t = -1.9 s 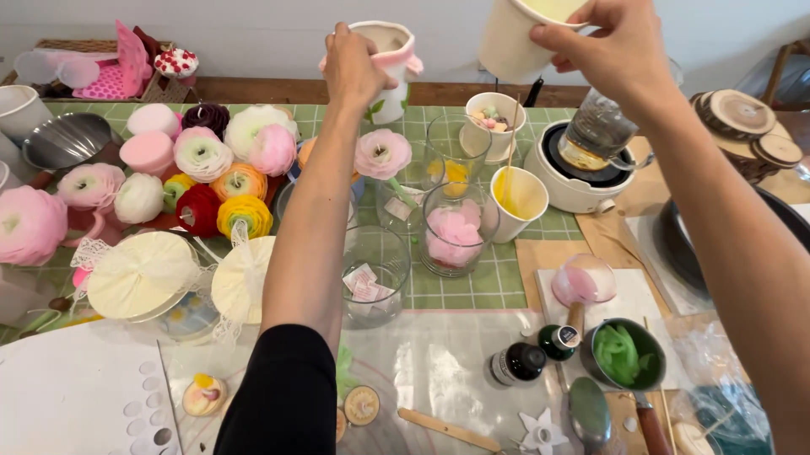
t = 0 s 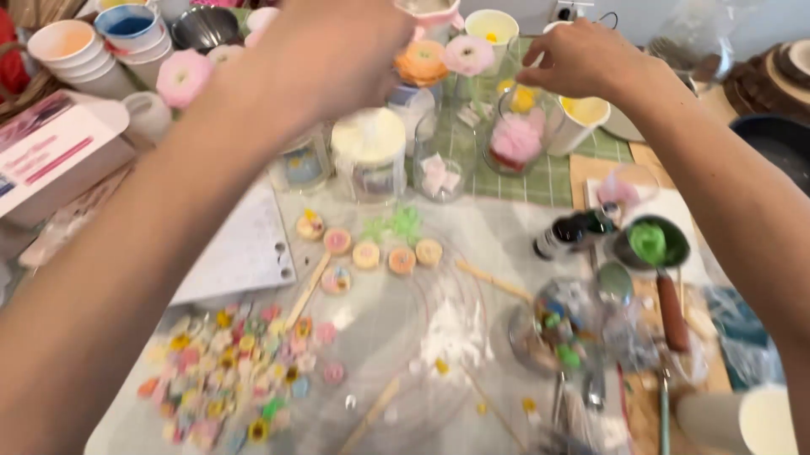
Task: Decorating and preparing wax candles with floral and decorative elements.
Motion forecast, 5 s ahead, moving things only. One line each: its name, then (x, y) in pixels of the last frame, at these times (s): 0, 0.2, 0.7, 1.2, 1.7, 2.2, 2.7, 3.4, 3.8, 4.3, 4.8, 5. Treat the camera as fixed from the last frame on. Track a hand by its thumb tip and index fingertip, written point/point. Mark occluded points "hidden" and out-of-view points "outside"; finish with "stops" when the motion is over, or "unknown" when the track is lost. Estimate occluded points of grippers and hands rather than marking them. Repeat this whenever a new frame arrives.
clear glass with pink packet inside: (440, 162) (440, 162) (440, 162) (520, 235) (455, 431) outside outside outside outside outside outside outside
handful of small wax flowers: (209, 360) (209, 360) (209, 360) (209, 360) (209, 360) (212, 388) (214, 377) (218, 365) (223, 356) (192, 329) outside outside
left hand: (374, 78)/(371, 62) (295, 285)/(301, 233) outside (212, 381)/(185, 355) (218, 410)/(174, 368) (249, 450)/(186, 381) (260, 393)/(209, 357) (231, 375)/(221, 360) (238, 366)/(227, 363) (206, 334)/(212, 331) outside outside
right hand: (525, 83)/(533, 67) (522, 113)/(529, 90) (508, 171)/(508, 111) (537, 198)/(558, 192) (585, 347)/(612, 348) outside outside outside outside outside outside outside

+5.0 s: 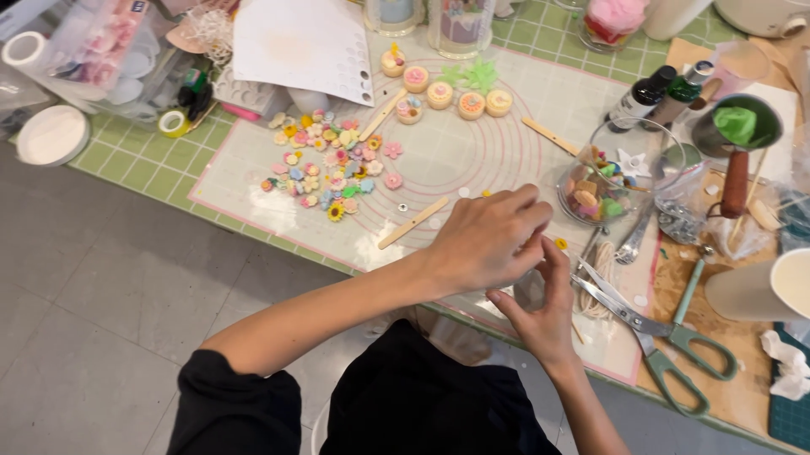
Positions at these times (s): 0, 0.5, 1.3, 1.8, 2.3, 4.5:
handful of small wax flowers: (500, 240) (479, 257) stops
small yellow wax piece: (486, 193) (486, 193) (488, 193) (592, 148) hidden hidden
left hand: (538, 243)/(534, 230) (347, 130)/(341, 118) (314, 136)/(292, 118) (327, 139)/(300, 117) (321, 141)/(296, 115) (415, 45)/(414, 18)
right hand: (489, 293)/(541, 237) (498, 290)/(539, 235) (497, 197)/(494, 188) (575, 175)/(583, 156) (572, 186)/(638, 88) unknown

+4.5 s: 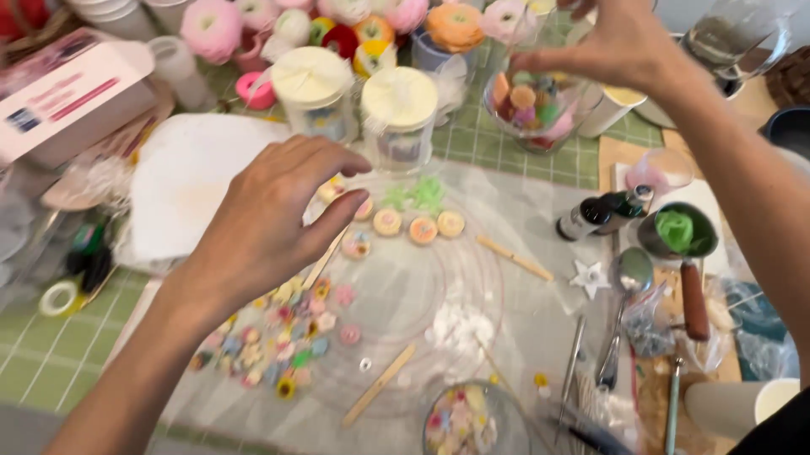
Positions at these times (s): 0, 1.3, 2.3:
pile of small pastel wax flowers: (276, 334) (304, 267) (308, 274)
wooden craft stick: (324, 259) (315, 232) (348, 214)
left hand: (361, 198)/(358, 172) (275, 228)/(267, 209) (340, 269)/(332, 229)

